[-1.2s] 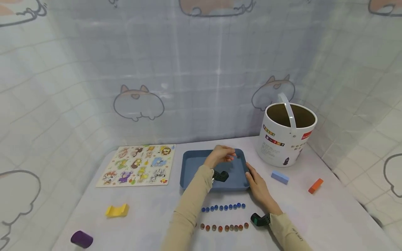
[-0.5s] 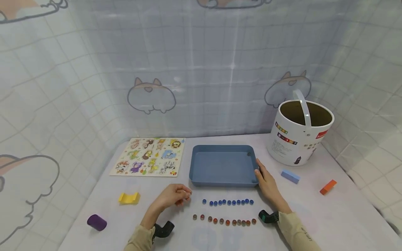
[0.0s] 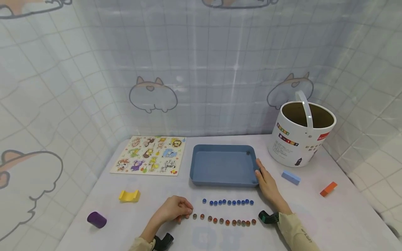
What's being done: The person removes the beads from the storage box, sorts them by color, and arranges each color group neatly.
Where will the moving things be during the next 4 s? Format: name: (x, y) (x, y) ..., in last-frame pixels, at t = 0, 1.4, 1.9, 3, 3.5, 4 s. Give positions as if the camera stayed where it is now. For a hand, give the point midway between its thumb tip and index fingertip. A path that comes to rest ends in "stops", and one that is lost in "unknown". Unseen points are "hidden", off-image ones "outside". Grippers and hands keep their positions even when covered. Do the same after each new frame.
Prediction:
reddish-brown glass bead: (248, 153) (248, 153) hidden (185, 191) (187, 216) (187, 216)
left hand: (187, 213) (239, 150) (246, 159) (181, 187) (183, 219) (197, 180)

